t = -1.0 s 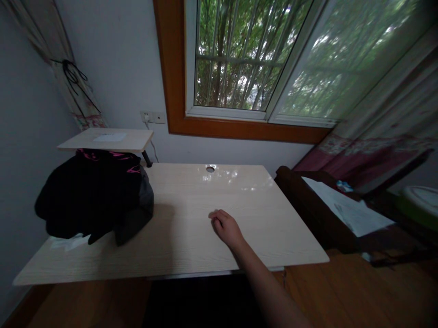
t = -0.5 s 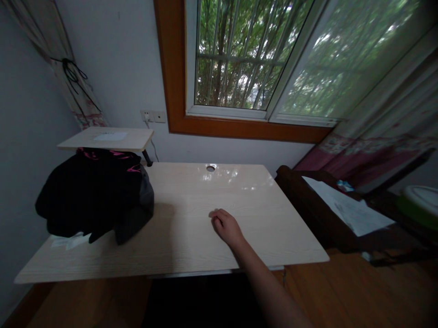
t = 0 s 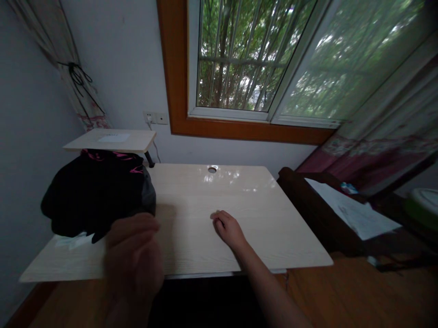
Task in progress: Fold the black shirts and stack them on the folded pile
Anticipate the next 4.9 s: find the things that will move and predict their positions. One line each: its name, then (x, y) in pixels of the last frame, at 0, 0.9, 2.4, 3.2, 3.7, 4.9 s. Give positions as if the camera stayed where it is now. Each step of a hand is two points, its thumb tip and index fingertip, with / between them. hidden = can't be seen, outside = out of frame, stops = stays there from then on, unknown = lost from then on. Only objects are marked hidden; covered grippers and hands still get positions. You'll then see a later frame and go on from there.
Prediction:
left hand: (162, 232)/(163, 219) (177, 221)/(177, 210) stops

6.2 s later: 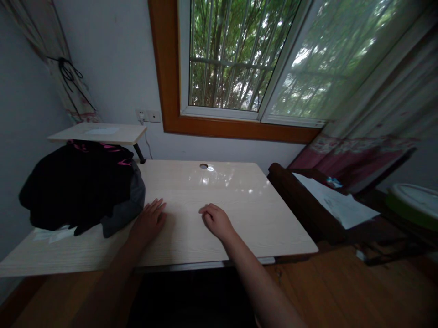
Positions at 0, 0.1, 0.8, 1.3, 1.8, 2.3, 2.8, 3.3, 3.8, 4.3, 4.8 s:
left hand: (165, 214)/(167, 204) (165, 215)/(167, 205) (187, 214)/(190, 195) (187, 213)/(189, 196) (189, 216)/(191, 197) (189, 217)/(191, 197) unknown
right hand: (206, 214)/(199, 213) (206, 214)/(199, 213) (197, 217)/(194, 196) (196, 214)/(194, 194) (194, 217)/(193, 196) unknown

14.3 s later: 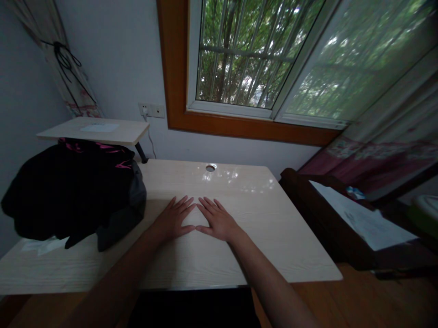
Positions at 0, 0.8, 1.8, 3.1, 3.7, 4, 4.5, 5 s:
black T-shirt with pink lettering: (83, 172) (83, 172) (111, 177) (197, 202) (194, 207) (189, 207) (192, 207) (194, 207)
left hand: (193, 228)/(196, 206) (128, 191)/(131, 182) (156, 187)/(157, 183) (159, 198)/(159, 184) (146, 196)/(150, 191) (135, 194)/(140, 190) (142, 196)/(145, 189) (155, 200)/(152, 196)
right hand: (198, 230)/(197, 205) (218, 208)/(211, 206) (218, 206)/(216, 203) (244, 196)/(241, 191) (230, 206)/(230, 197) (219, 208)/(216, 201) (242, 200)/(238, 198) (226, 200)/(220, 198)

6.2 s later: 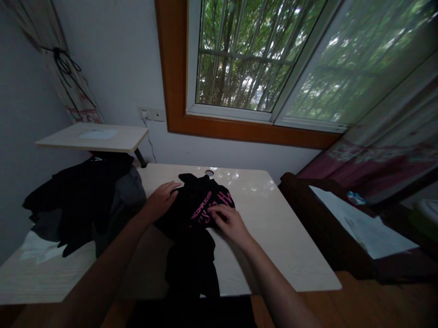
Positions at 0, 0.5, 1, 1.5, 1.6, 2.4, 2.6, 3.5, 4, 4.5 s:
black T-shirt with pink lettering: (195, 221) (192, 222) (195, 222) (201, 216) (202, 215) (206, 222) (208, 239) (206, 242) (211, 248) (206, 216)
left hand: (176, 193)/(182, 186) (133, 221)/(140, 216) (155, 237)/(160, 230) (174, 227)/(186, 207) (163, 214)/(175, 196) (184, 211)/(182, 194) (183, 220)/(186, 212) (178, 215)/(182, 210) (166, 206)/(170, 202) (163, 169)/(163, 155)
right hand: (214, 213)/(207, 211) (216, 210)/(215, 195) (225, 207)/(223, 196) (238, 210)/(240, 200) (236, 217)/(238, 209) (227, 216)/(226, 211) (232, 216)/(229, 218) (237, 224)/(233, 208) (258, 206)/(252, 204) (250, 178)/(255, 164)

